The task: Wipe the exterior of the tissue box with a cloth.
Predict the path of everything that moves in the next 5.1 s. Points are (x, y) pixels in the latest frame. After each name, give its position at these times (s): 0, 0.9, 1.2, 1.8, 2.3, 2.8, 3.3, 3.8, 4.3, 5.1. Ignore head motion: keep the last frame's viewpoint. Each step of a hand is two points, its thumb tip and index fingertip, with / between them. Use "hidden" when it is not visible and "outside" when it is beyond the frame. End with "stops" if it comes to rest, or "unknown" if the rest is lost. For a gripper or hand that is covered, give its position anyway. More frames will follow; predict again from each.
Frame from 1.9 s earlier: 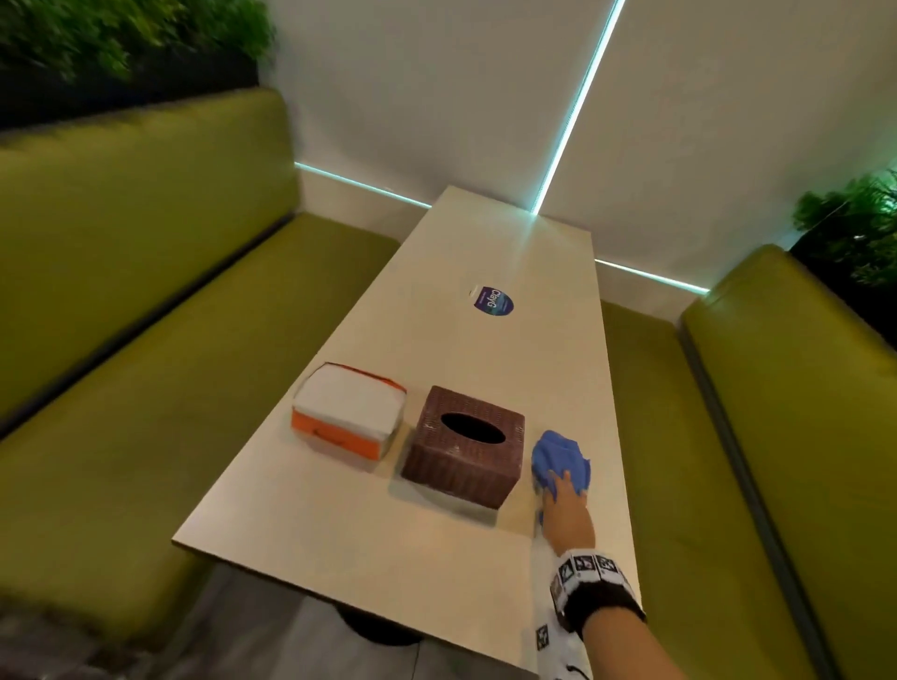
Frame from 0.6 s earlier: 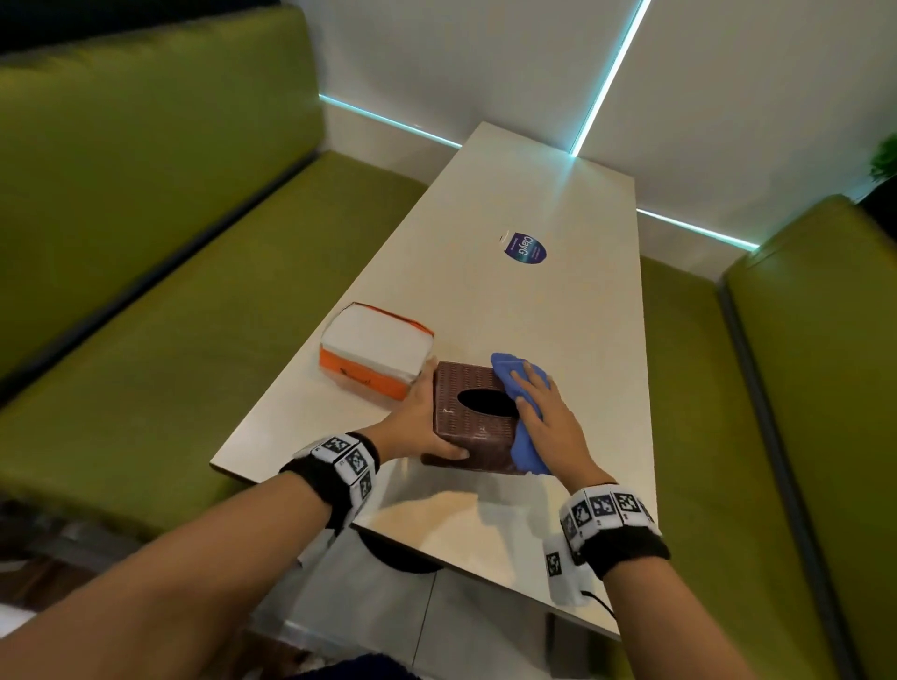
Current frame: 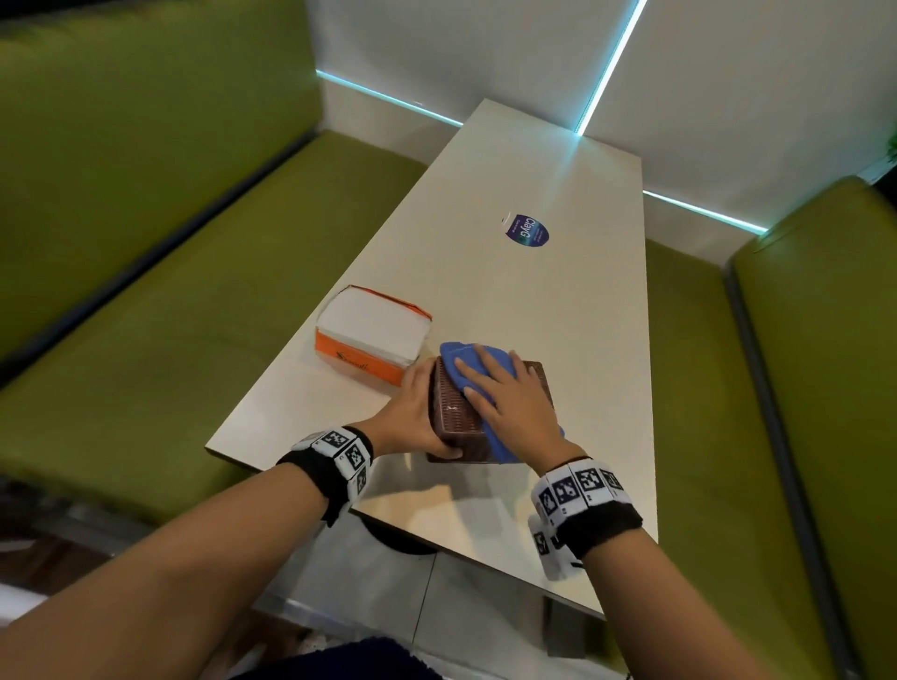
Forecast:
blue cloth: (484, 388) (525, 373) (478, 387) (534, 380) (519, 363) (529, 375) (503, 375) (498, 374) (514, 368) (473, 396)
left hand: (468, 451)/(441, 360) (459, 453)/(436, 361) (474, 436)/(425, 357) (462, 457)/(434, 364) (471, 456)/(436, 364) (467, 461)/(439, 366) (467, 458)/(436, 364) (467, 461)/(434, 365) (459, 457)/(431, 364) (471, 452)/(447, 378)
right hand: (468, 386)/(459, 356) (517, 375)/(516, 350) (432, 375)/(440, 344) (513, 373)/(514, 346) (540, 344)/(520, 345) (509, 369)/(514, 349) (475, 376)/(488, 346) (475, 370)/(486, 338) (502, 357)/(513, 330) (478, 418)/(458, 405)

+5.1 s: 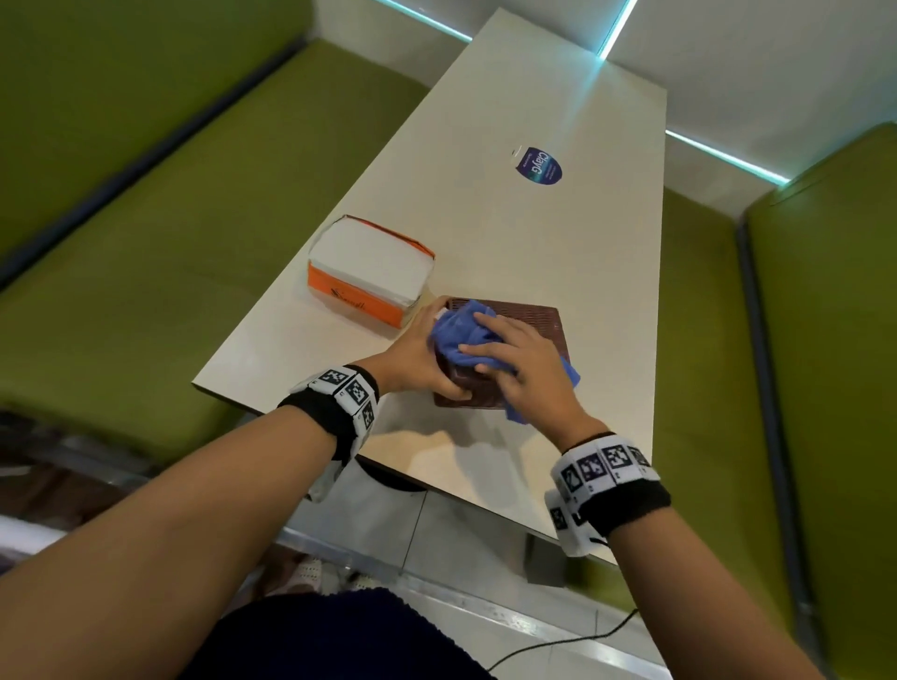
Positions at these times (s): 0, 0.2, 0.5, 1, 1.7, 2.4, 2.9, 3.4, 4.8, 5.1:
blue cloth: (476, 341) (493, 346) (493, 345) (526, 341) (483, 342) (498, 345) (512, 340) (504, 342) (519, 362) (531, 368)
left hand: (472, 398)/(448, 321) (467, 396)/(446, 305) (467, 396)/(444, 307) (475, 399)/(455, 304) (475, 395)/(462, 309) (476, 395)/(461, 301) stops
right hand: (481, 363)/(460, 349) (492, 364)/(475, 353) (490, 359)/(473, 349) (516, 343)/(512, 340) (464, 357)/(450, 350) (481, 360)/(471, 346) (487, 352)/(479, 335) (493, 353)/(480, 350) (527, 377)/(510, 370) (532, 376)/(517, 363)

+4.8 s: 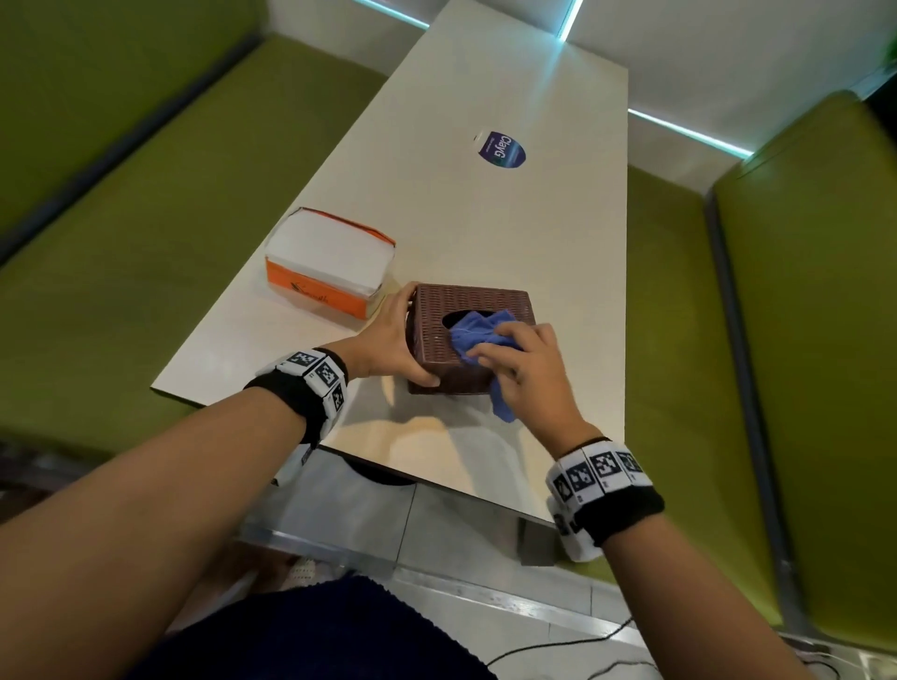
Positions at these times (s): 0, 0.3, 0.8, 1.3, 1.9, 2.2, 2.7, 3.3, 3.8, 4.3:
blue cloth: (484, 344) (496, 348) (536, 358) (477, 361) (512, 298) (503, 292) (507, 293) (456, 313) (434, 313) (570, 379)
brown woven tissue box: (471, 338) (469, 338) (470, 337) (472, 337) (462, 341) (461, 342) (462, 340) (474, 341) (474, 338) (489, 350)
left hand: (442, 380)/(421, 287) (442, 380)/(420, 288) (448, 382)/(418, 293) (449, 383)/(417, 294) (445, 385)/(410, 288) (443, 390)/(410, 290) (447, 388)/(408, 288) (444, 387)/(412, 295) (449, 378)/(460, 327) (446, 318)/(431, 291)
right hand: (492, 358)/(475, 352) (498, 356)/(482, 345) (537, 353)/(520, 342) (486, 371)/(466, 357) (489, 306)/(498, 277) (494, 304)/(494, 276) (499, 297)/(502, 271) (420, 329)/(423, 301) (399, 335)/(398, 316) (546, 333)/(545, 365)

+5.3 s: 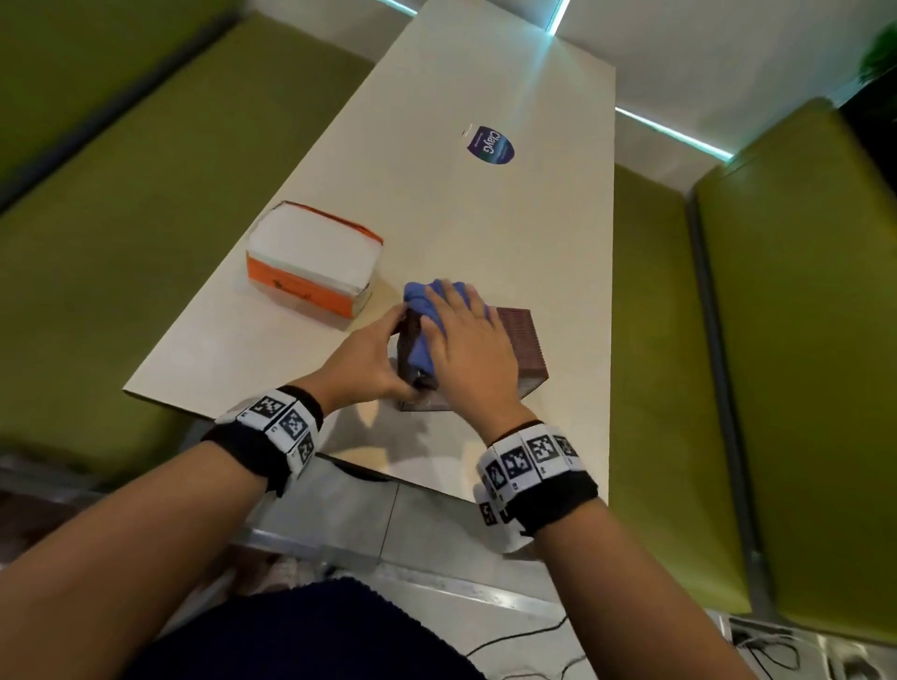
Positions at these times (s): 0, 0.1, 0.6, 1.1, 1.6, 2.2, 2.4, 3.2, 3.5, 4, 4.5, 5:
blue cloth: (435, 320) (495, 317) (517, 317) (561, 323) (525, 410) (557, 366) (581, 307) (441, 274) (506, 281) (513, 277) (579, 357) (530, 430)
brown woven tissue box: (471, 358) (454, 356) (458, 356) (475, 357) (483, 319) (462, 341) (459, 339) (472, 335) (457, 335) (463, 335) (451, 325) (473, 303)
left hand: (424, 396)/(426, 309) (428, 398)/(425, 309) (431, 398)/(427, 308) (438, 398)/(428, 310) (430, 362)/(426, 308) (446, 352)/(449, 265) (454, 368)/(433, 280) (437, 346)/(440, 316) (463, 366)/(449, 279) (470, 363)/(446, 278) (429, 338)/(409, 260) (418, 327)/(435, 282)
right hand: (429, 321)/(432, 287) (493, 319)/(494, 291) (514, 321)/(527, 296) (588, 310)/(572, 314) (532, 363)/(502, 346) (526, 366)/(537, 307) (586, 279)/(641, 240) (411, 323)/(402, 283) (493, 287)/(494, 263) (503, 285)/(504, 264) (607, 321)/(597, 308) (517, 381)/(502, 334)

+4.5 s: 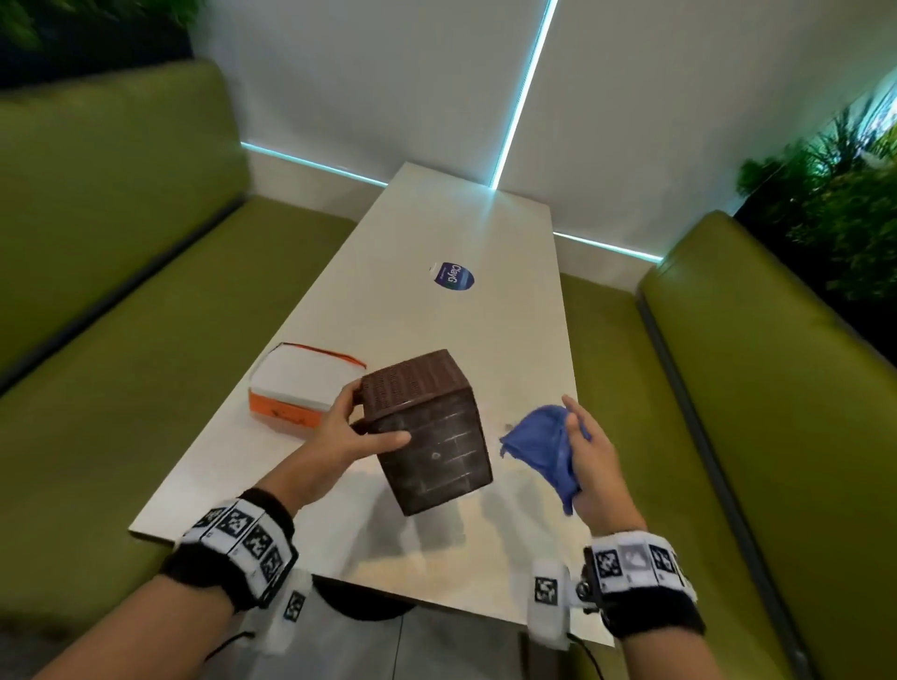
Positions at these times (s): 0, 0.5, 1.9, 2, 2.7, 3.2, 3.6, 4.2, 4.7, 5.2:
blue cloth: (544, 446) (502, 516) (475, 416) (476, 406) (394, 408) (509, 389) (492, 365) (530, 410) (484, 414) (444, 400)
brown woven tissue box: (426, 430) (439, 409) (433, 447) (433, 447) (456, 445) (418, 446) (422, 426) (432, 428) (445, 479) (441, 467)
left hand: (406, 443)/(388, 380) (394, 434)/(408, 396) (430, 483)/(408, 402) (430, 481)/(408, 403) (406, 447)/(402, 412) (371, 441)/(380, 399) (358, 402)/(389, 410) (390, 416)/(403, 409) (451, 459)/(457, 377) (465, 447)/(453, 399)
right hand: (560, 411)/(552, 401) (481, 470)/(471, 433) (464, 415)/(457, 393) (466, 413)/(459, 391) (368, 439)/(369, 404) (524, 352)/(493, 367) (506, 327)/(471, 333) (497, 416)/(508, 344) (474, 461)/(459, 382) (428, 390)/(424, 373)

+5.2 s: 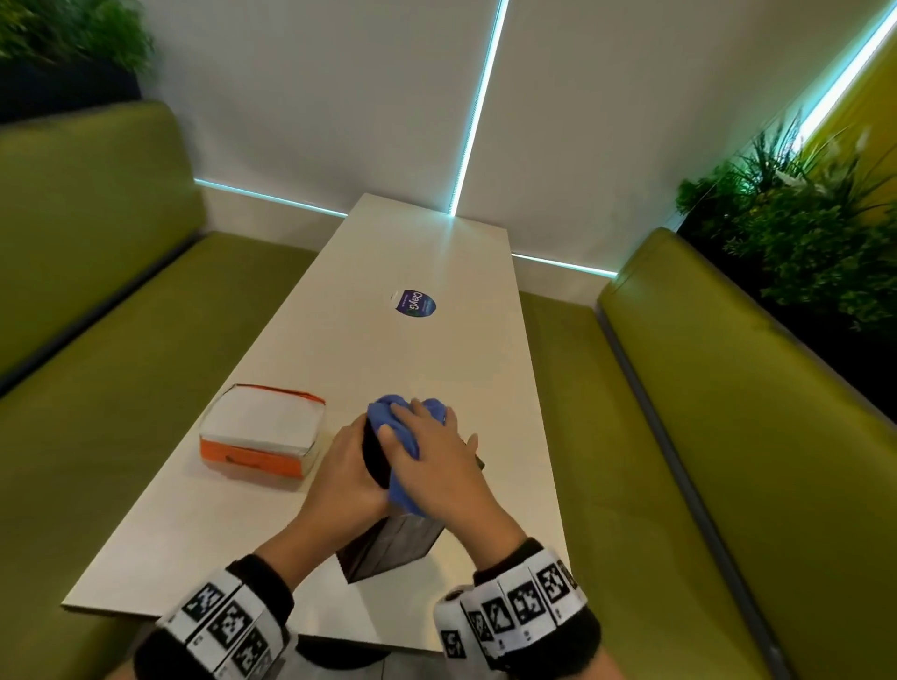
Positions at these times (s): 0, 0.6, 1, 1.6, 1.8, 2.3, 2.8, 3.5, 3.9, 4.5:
blue cloth: (399, 435) (432, 409) (448, 413) (448, 447) (440, 433) (467, 457) (473, 494) (468, 440) (390, 459) (381, 454)
brown woven tissue box: (399, 505) (391, 477) (384, 463) (380, 488) (372, 463) (397, 419) (402, 494) (390, 477) stops
left hand: (423, 481)/(408, 433) (418, 487)/(388, 411) (403, 457)/(373, 383) (349, 432)/(367, 421) (333, 406)/(357, 408) (345, 397)/(361, 404) (360, 549)/(355, 425) (354, 530)/(346, 430) (362, 527)/(354, 434) (363, 528)/(345, 437)
right hand: (382, 427)/(379, 408) (416, 400)/(408, 390) (445, 385)/(429, 383) (440, 447)/(415, 459) (443, 434)/(419, 446) (448, 434)/(453, 420) (463, 474)/(447, 465) (464, 421)/(459, 440) (354, 500)/(364, 461) (365, 482)/(370, 455)

